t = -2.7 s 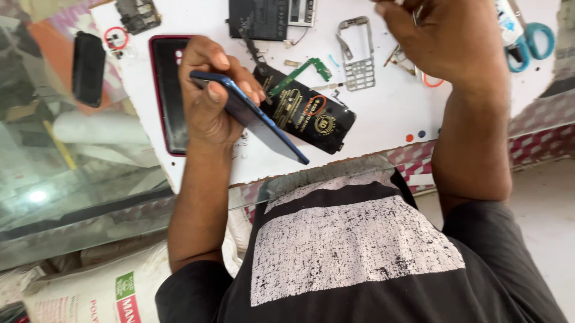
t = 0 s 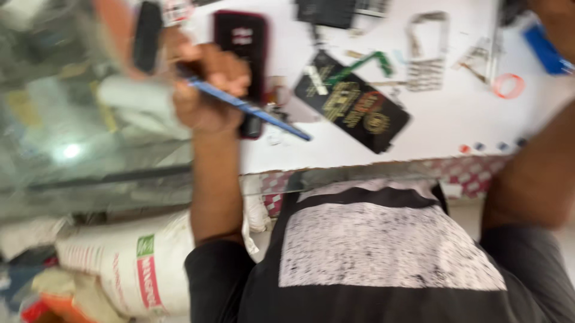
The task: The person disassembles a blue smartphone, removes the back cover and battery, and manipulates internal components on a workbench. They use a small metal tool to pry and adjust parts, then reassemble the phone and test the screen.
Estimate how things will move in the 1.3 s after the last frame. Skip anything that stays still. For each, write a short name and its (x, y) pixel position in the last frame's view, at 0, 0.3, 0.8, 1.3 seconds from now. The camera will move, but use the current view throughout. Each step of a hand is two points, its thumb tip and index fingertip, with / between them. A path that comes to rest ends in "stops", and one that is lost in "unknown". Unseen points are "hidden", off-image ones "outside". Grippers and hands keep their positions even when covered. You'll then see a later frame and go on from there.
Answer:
blue smartphone: (241, 104) (230, 115) (192, 131) (182, 132)
left hand: (182, 91)/(190, 53) (175, 110)/(181, 67) (113, 124)/(128, 76) (90, 124)/(119, 88)
right hand: (485, 6)/(499, 3) (463, 15)/(476, 13) (459, 17)/(473, 16) (482, 8)/(496, 8)

